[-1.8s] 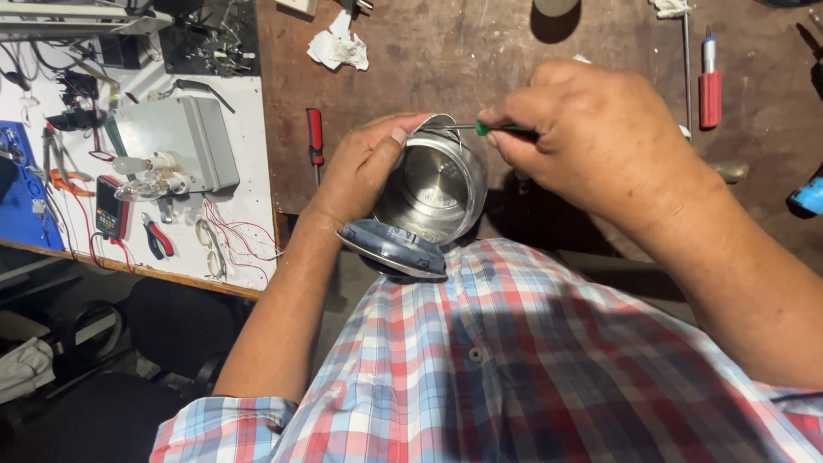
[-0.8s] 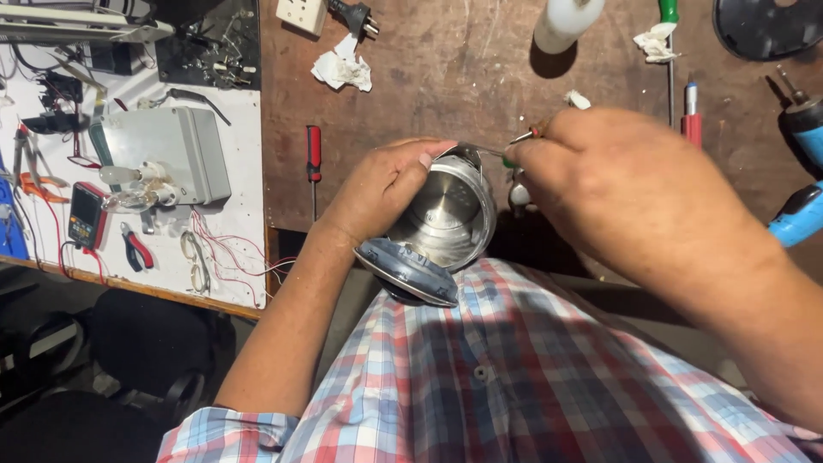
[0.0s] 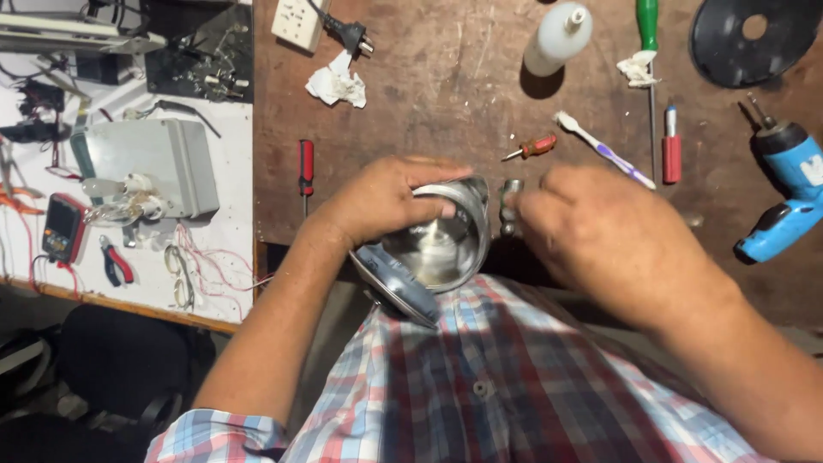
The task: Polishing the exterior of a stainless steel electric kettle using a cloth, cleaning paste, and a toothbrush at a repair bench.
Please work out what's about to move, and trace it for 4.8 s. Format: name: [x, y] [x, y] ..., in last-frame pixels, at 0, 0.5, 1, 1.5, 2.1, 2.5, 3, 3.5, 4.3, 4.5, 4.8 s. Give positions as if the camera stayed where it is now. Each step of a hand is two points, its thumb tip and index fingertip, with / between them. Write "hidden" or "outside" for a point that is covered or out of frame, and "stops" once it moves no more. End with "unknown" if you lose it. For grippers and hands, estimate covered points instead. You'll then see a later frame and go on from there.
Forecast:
stainless steel electric kettle: [427, 247] [424, 262] [425, 265] [432, 264] [433, 263] [432, 266] stops
green-handled screwdriver: [526, 238] [540, 274] [546, 277] [517, 279] [526, 288] [537, 283] [539, 281] [528, 286] [532, 295] [533, 308] [553, 305]
left hand: [448, 211]/[471, 179] [455, 244]/[488, 221] [450, 229]/[488, 224] [452, 225]/[489, 225] [453, 229]/[489, 226] [452, 229]/[489, 226] [451, 227]/[489, 225] [454, 234]/[490, 230] stops
right hand: [526, 226]/[540, 220] [528, 283]/[516, 244] [520, 278]/[542, 272] [503, 279]/[534, 284] [511, 289]/[546, 300] [511, 284]/[548, 293] [511, 283]/[551, 290] [509, 289]/[549, 295] [510, 298]/[549, 306] [506, 312]/[546, 319] [522, 293]/[555, 308]

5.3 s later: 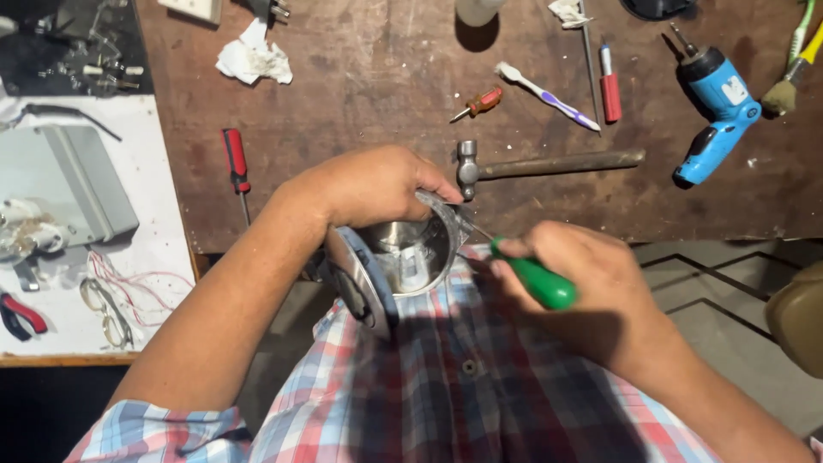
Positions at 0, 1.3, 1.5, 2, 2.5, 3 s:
stainless steel electric kettle: [395, 255] [365, 259] [364, 259] [371, 261] [384, 259] [402, 257]
green-handled screwdriver: [525, 270] [555, 262] [516, 254] [511, 265] [514, 265] [503, 258]
right hand: [497, 271]/[540, 285] [525, 268]/[531, 258] [494, 262]/[501, 247] [492, 263]/[510, 262] [494, 263]/[540, 277] [482, 264]/[515, 259]

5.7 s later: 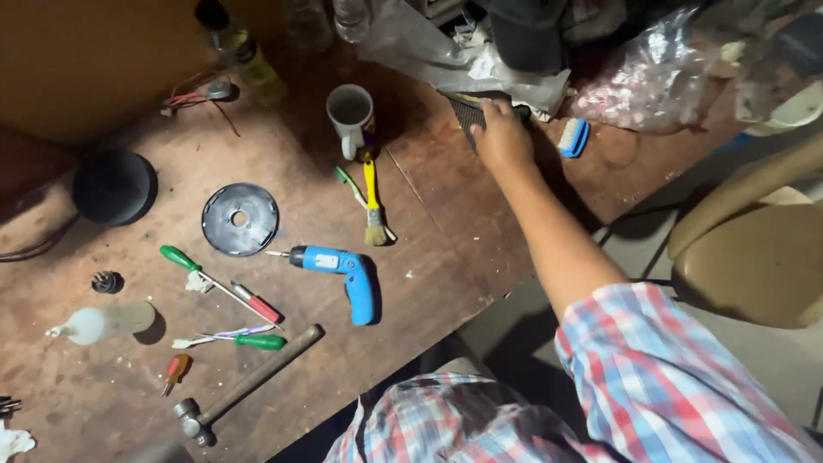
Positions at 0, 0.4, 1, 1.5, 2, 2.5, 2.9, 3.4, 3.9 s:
gray piece of abrasive cloth: [471, 103] [454, 128] [404, 383] outside outside outside outside outside outside
right hand: [472, 127]/[482, 103] [475, 144]/[471, 146] [420, 379]/[420, 379] outside outside outside outside outside outside

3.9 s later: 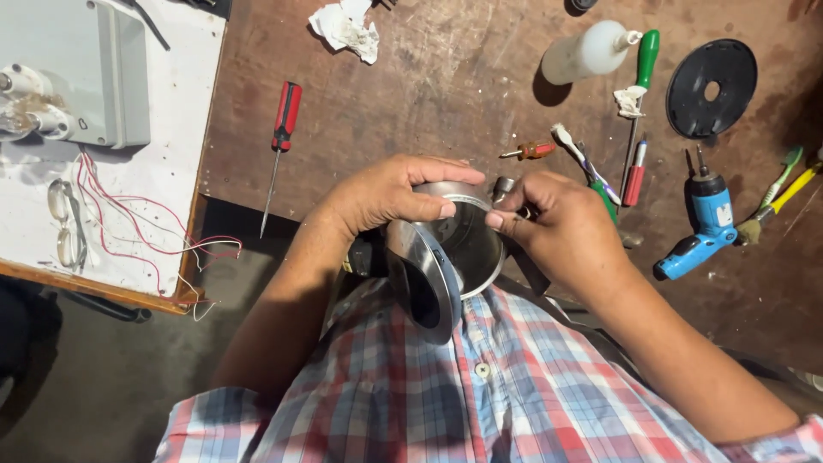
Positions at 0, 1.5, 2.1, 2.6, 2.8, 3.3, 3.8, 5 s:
stainless steel electric kettle: [445, 247] [442, 250] [448, 266] [450, 262] [447, 261] [446, 259] [447, 263] [443, 269]
gray piece of abrasive cloth: [525, 257] [515, 250] [508, 254] [532, 254] [512, 257] [513, 258] [531, 272] [494, 267]
left hand: [452, 220]/[473, 178] [453, 221]/[477, 184] [459, 171]/[463, 200] [470, 181]/[479, 188] [456, 191]/[468, 180] [463, 194]/[474, 191] [469, 185]/[476, 196] [437, 206]/[452, 191]
right hand: [489, 219]/[502, 212] [467, 205]/[479, 193] [441, 219]/[456, 202] [474, 220]/[489, 205] [448, 225]/[461, 206] [451, 222]/[470, 205] [480, 237]/[500, 221] [430, 236]/[442, 215]

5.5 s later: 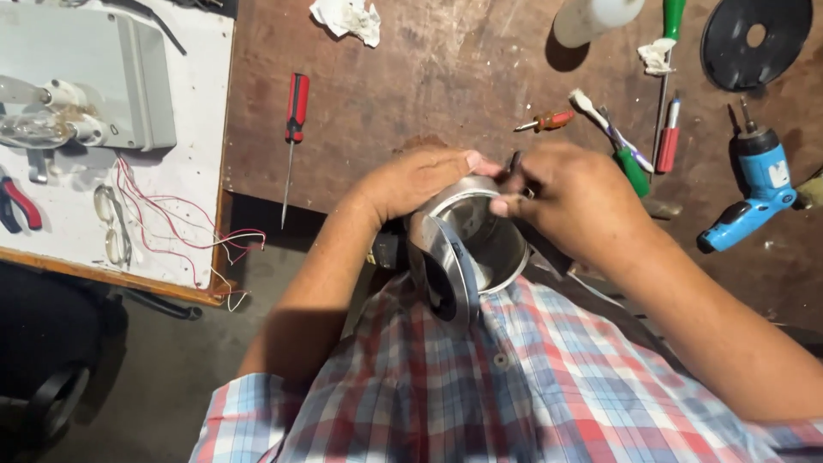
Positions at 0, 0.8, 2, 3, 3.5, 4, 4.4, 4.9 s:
gray piece of abrasive cloth: [543, 244] [538, 208] [525, 259] [519, 256] [524, 236] [544, 253] [533, 248] [529, 248]
left hand: [480, 160]/[495, 173] [450, 163]/[481, 166] [502, 180]/[510, 184] [502, 187]/[509, 190] [489, 182]/[499, 155] [474, 200]/[505, 169] [474, 199]/[509, 170] [471, 204]/[503, 175]
right hand: [492, 215]/[512, 197] [510, 171]/[539, 152] [503, 215]/[526, 209] [495, 210]/[523, 200] [498, 191]/[522, 178] [516, 214]/[538, 203] [502, 203]/[526, 193] [504, 210]/[527, 197]

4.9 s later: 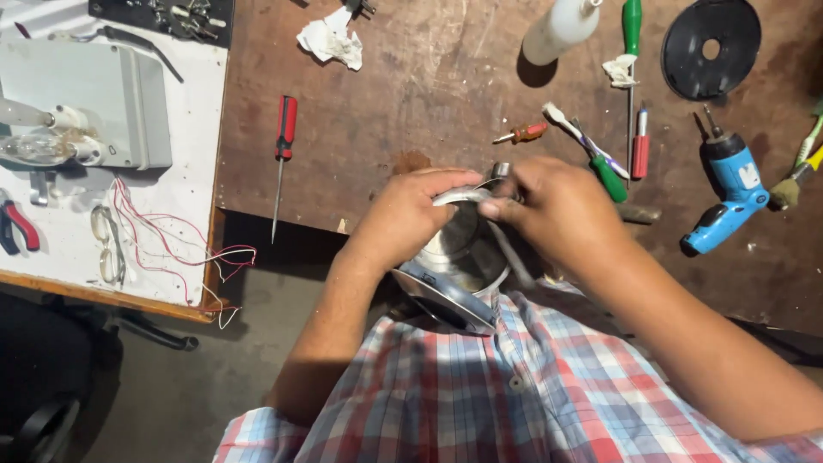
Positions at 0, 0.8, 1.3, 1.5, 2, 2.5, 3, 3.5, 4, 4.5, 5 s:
stainless steel electric kettle: [457, 252] [460, 244] [465, 233] [465, 225] [468, 220] [469, 214] [469, 214] [472, 212] [468, 215] [469, 216] [466, 224]
gray piece of abrasive cloth: [509, 248] [523, 255] [514, 247] [523, 243] [521, 256] [524, 245] [518, 241] [525, 248] [515, 227] [525, 271] [566, 295]
left hand: [451, 207]/[480, 179] [449, 206]/[477, 172] [445, 202]/[469, 164] [445, 194]/[464, 157] [442, 188]/[459, 151] [437, 184]/[456, 145] [432, 186]/[450, 146] [433, 186]/[451, 144] [432, 189]/[451, 145] [432, 187]/[449, 146] [434, 194]/[451, 153]
right hand: [483, 212]/[504, 199] [502, 217]/[529, 207] [498, 207]/[525, 199] [500, 200]/[526, 192] [507, 217]/[536, 213] [511, 209]/[535, 205] [511, 208]/[536, 204] [510, 207]/[535, 205] [502, 182]/[528, 176] [508, 228]/[535, 223] [555, 260]/[566, 254]

